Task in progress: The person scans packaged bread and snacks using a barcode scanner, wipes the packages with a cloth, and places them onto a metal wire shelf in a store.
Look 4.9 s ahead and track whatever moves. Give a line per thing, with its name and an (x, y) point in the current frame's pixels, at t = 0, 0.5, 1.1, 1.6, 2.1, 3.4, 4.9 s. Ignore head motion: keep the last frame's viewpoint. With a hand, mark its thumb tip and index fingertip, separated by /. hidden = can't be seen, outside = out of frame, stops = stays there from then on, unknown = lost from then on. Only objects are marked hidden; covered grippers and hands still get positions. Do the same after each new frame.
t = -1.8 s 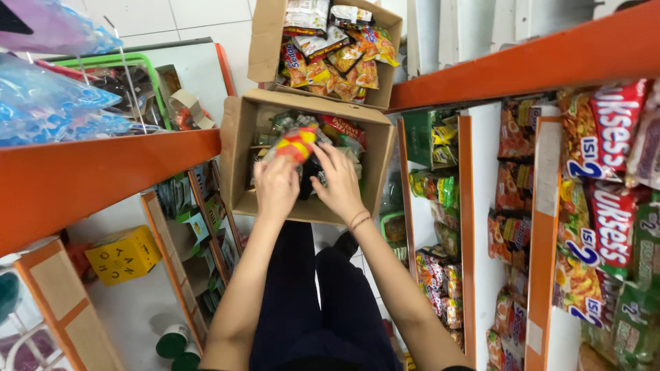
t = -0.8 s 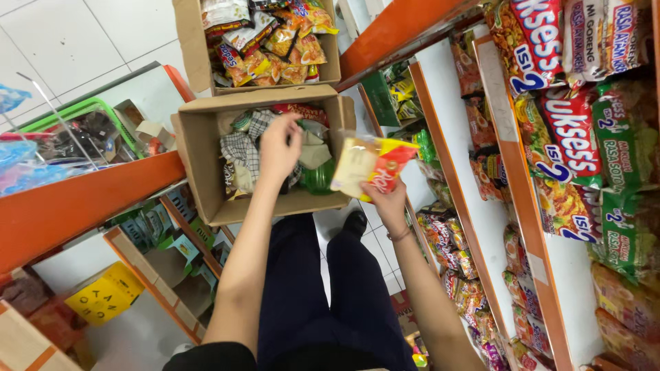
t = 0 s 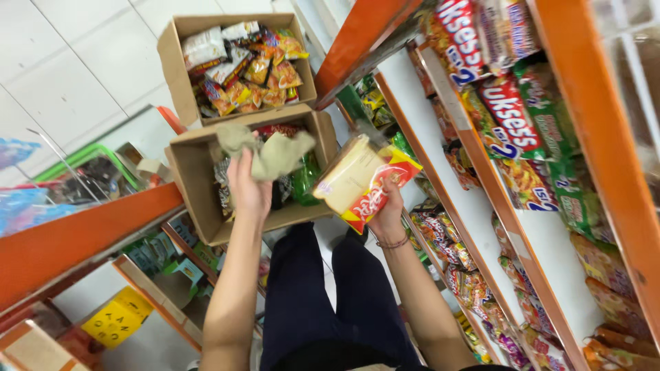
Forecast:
red and yellow Aoka bread packet: (366, 182) (436, 230) (474, 232) (520, 234) (517, 240) (403, 250) (356, 198)
olive green cloth: (268, 150) (441, 262) (500, 294) (509, 306) (380, 218) (401, 215) (308, 180)
left hand: (245, 152)/(250, 137) (428, 290)/(484, 272) (501, 312)/(563, 301) (506, 309)/(558, 303) (365, 231)/(379, 192) (409, 242)/(428, 190) (266, 179)/(235, 179)
right hand: (388, 178)/(370, 165) (472, 250)/(448, 213) (530, 256)/(482, 219) (632, 270)/(585, 192) (659, 269)/(632, 196) (448, 243)/(413, 208) (401, 183)/(373, 174)

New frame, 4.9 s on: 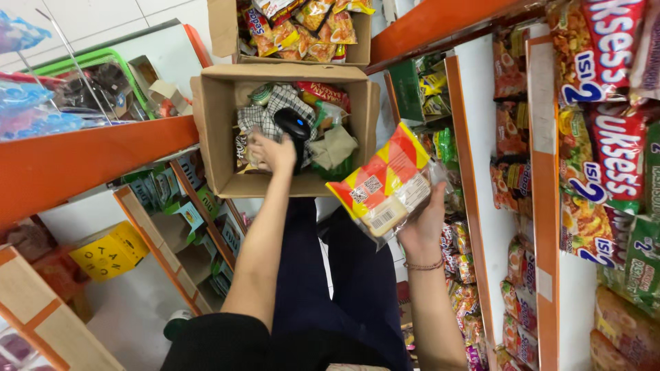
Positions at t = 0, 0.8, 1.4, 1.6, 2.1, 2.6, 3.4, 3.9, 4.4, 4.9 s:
red and yellow Aoka bread packet: (387, 185) (382, 188) (440, 263) (492, 207) (549, 259) (566, 281) (537, 239) (527, 246) (470, 206) (377, 209)
black and white checkered cloth: (266, 118) (290, 139) (426, 233) (464, 277) (423, 279) (477, 339) (514, 336) (466, 317) (280, 146) (260, 145)
left hand: (286, 135)/(252, 126) (294, 173)/(284, 167) (464, 311)/(480, 264) (476, 345)/(523, 316) (458, 341)/(486, 344) outside/(484, 277) outside (462, 364)/outside (297, 182)/(293, 152) (313, 153)/(312, 150)
right hand: (443, 182)/(413, 163) (435, 182)/(408, 165) (479, 240)/(440, 214) (562, 257)/(500, 230) outside/(592, 236) (635, 297)/(597, 230) (592, 301)/(531, 252) (599, 281)/(542, 244) (538, 225)/(502, 193) (384, 216)/(389, 208)

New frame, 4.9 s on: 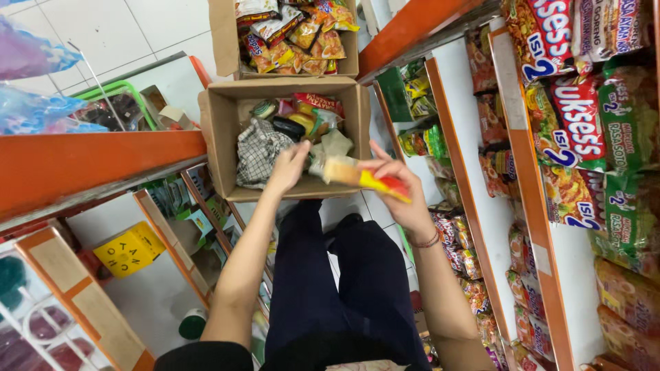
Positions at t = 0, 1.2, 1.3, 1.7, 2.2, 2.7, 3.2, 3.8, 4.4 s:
red and yellow Aoka bread packet: (366, 178) (373, 143) (373, 141) (374, 140) (393, 119) (406, 122) (400, 141) (419, 171) (619, 337)
black barcode scanner: (288, 129) (287, 126) (287, 123) (284, 115) (328, 166) (347, 177) (298, 126) (297, 134) (297, 134)
left hand: (310, 146)/(309, 146) (301, 141)/(278, 131) (303, 140)/(277, 128) (293, 131)/(289, 125) (333, 190)/(324, 168) (349, 202)/(341, 176) (308, 146)/(288, 126) (385, 197)/(368, 138) (575, 299)/(577, 271)
right hand: (372, 184)/(376, 176) (377, 157)/(385, 144) (377, 157)/(386, 143) (379, 155)/(388, 140) (400, 140)/(410, 123) (415, 144)/(419, 127) (400, 159)/(412, 147) (408, 199)/(423, 178) (571, 363)/outside

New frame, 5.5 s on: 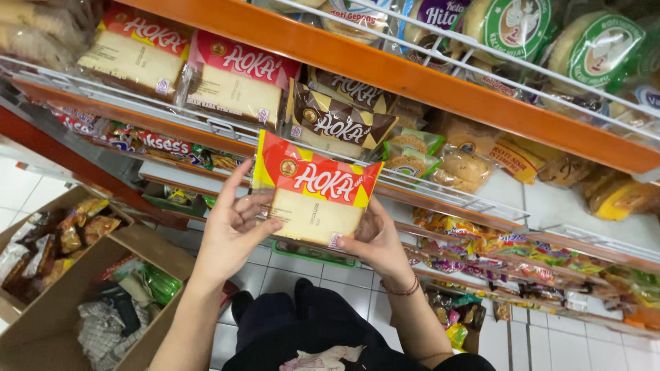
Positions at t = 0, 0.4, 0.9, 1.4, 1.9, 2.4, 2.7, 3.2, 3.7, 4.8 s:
red and yellow Aoka bread packet: (312, 196) (258, 183) (163, 126) (171, 102) (205, 106) (206, 106) (182, 93) stops
olive green cloth: (136, 289) (136, 289) (136, 289) (136, 289) (136, 289) (136, 289) (136, 289) (136, 289) (136, 289) (120, 344)
green spray bottle: (158, 283) (158, 283) (158, 283) (158, 283) (158, 283) (158, 283) (158, 283) (158, 283) (158, 283) (134, 320)
left hand: (279, 225)/(248, 164) (229, 222)/(185, 169) (124, 170)/(51, 110) (121, 116)/(93, 79) (160, 116)/(148, 94) (162, 120)/(150, 106) (141, 136)/(122, 117) (41, 277)/(23, 270) (114, 340)/(103, 337) (126, 338)/(103, 342)
right hand: (335, 242)/(346, 186) (296, 240)/(314, 171) (199, 185)/(206, 153) (186, 139)/(177, 116) (205, 132)/(193, 116) (206, 134)/(196, 123) (192, 141)/(183, 130) (94, 237)/(71, 217) (106, 299)/(95, 292) (115, 326)/(104, 321)

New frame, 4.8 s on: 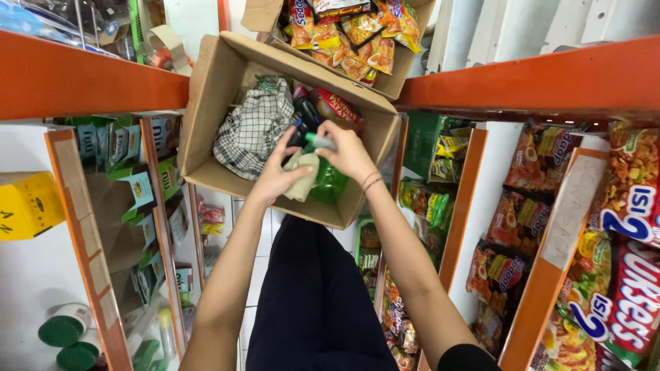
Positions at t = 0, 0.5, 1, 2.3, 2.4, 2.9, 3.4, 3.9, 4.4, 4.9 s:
olive green cloth: (301, 175) (278, 164) (259, 132) outside outside outside outside outside outside outside
green spray bottle: (327, 170) (292, 126) (251, 94) (261, 112) stops
clear bag of brown biscuits: hidden (330, 152) (333, 157) outside outside outside outside outside outside outside
left hand: (306, 172)/(292, 136) (274, 142)/(274, 132) (250, 113)/(246, 103) outside outside outside outside outside outside outside
right hand: (318, 152)/(323, 136) (331, 135)/(333, 115) (345, 145)/(345, 121) (560, 365)/(492, 313) outside/(534, 364) outside outside outside outside outside

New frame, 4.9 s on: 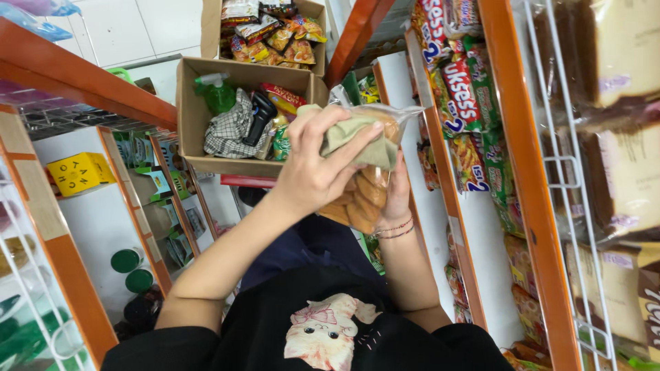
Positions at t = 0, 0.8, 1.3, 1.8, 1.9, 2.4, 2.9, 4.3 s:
olive green cloth: (353, 139) (299, 122) stops
black and white checkered cloth: (231, 129) (231, 129) (232, 121) (237, 105) (236, 97) (286, 120) (315, 125) (343, 170)
clear bag of brown biscuits: (366, 175) (328, 173) (314, 154) (308, 152) (309, 152) (322, 180) (343, 179) (349, 117)
left hand: (360, 168)/(372, 136) (293, 104)/(296, 101) (258, 147)/(246, 112) (240, 123)/(243, 108) (239, 122)/(244, 100) (321, 169)/(315, 130) (336, 171)/(329, 152) (357, 211)/(342, 204)
right hand: (402, 151)/(365, 129) (349, 156)/(322, 156) (331, 139)/(304, 144) (323, 135)/(299, 140) (324, 135)/(302, 138) (342, 152)/(314, 139) (364, 153)/(334, 138) (374, 149)/(348, 138)

